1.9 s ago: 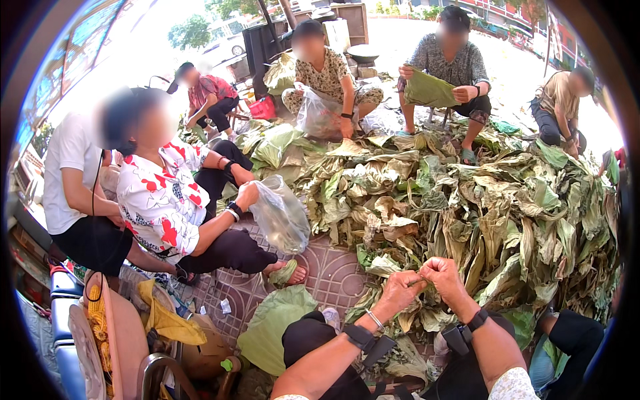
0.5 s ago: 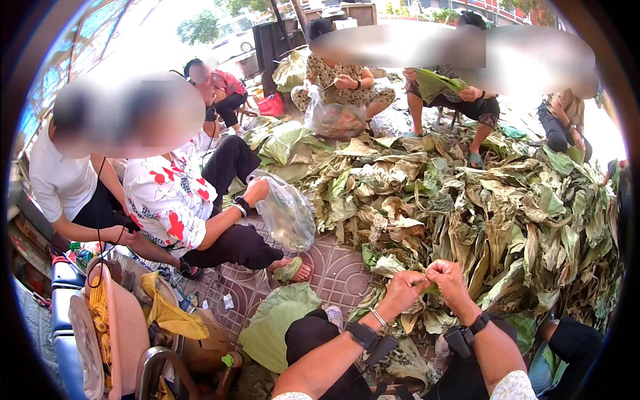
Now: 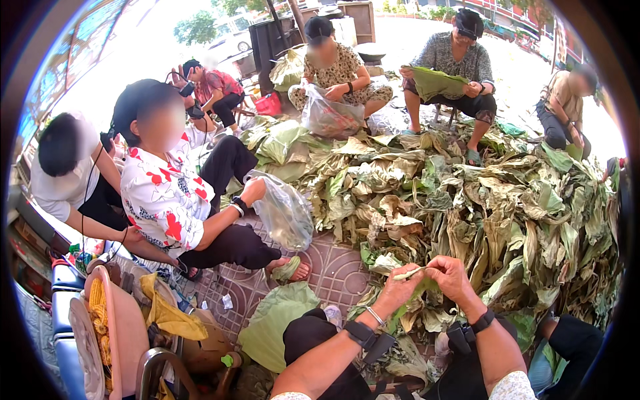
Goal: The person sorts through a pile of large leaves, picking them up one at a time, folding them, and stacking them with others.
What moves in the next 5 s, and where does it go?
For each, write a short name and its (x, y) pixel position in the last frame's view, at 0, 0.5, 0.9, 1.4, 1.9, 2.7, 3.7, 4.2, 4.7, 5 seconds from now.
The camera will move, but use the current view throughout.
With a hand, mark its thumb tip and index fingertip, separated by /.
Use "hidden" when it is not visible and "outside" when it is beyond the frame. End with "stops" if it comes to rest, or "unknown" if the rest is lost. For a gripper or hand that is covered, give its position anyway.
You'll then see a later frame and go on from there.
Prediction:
large green leaf with dry brown edges: (422, 284) (428, 289) (428, 292) (427, 295) (429, 295) (425, 293) (407, 304) (408, 304) (405, 306) (402, 305)

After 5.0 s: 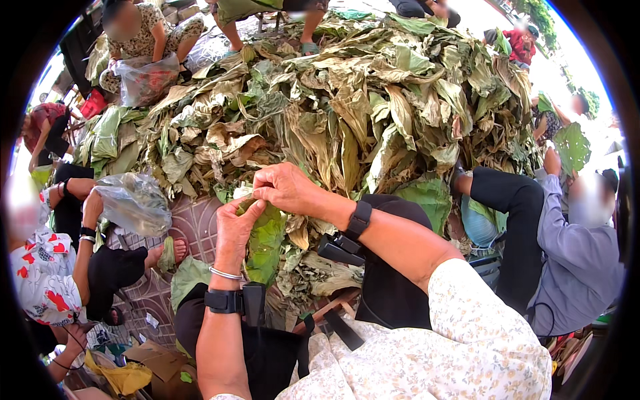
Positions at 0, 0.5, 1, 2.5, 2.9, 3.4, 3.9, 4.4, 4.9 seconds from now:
large green leaf with dry brown edges: (264, 240) (266, 237) (270, 236) (267, 212) (267, 193) (247, 173) (271, 213) (268, 207) (268, 215)
left hand: (262, 202)/(262, 198) (249, 197)/(251, 196) (253, 196)/(251, 195) (213, 201)/(206, 193) (225, 204)/(198, 181) (267, 200)/(247, 181) (235, 195)/(247, 191) (249, 200)/(253, 194) (252, 200)/(254, 192)
right hand: (257, 196)/(261, 193) (257, 146)/(254, 155) (256, 185)/(262, 184) (275, 146)/(273, 151) (273, 145)/(268, 148) (262, 159)/(252, 150) (255, 179)/(247, 133) (254, 170)/(258, 170) (265, 157)/(268, 153)

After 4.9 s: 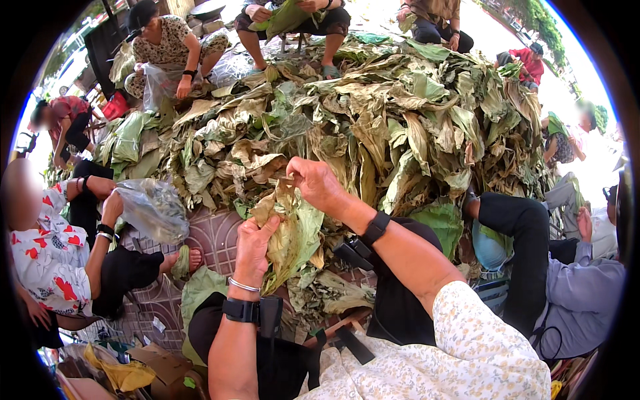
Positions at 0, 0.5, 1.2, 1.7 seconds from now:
large green leaf with dry brown edges: (290, 232) (281, 210) (290, 218) (290, 251)
left hand: (276, 217)/(277, 209) (266, 211)/(272, 204) (243, 206)/(236, 194) (282, 221)/(235, 181)
right hand: (291, 177)/(294, 173) (275, 190)/(274, 198) (310, 175)/(300, 169) (299, 195)/(290, 202)

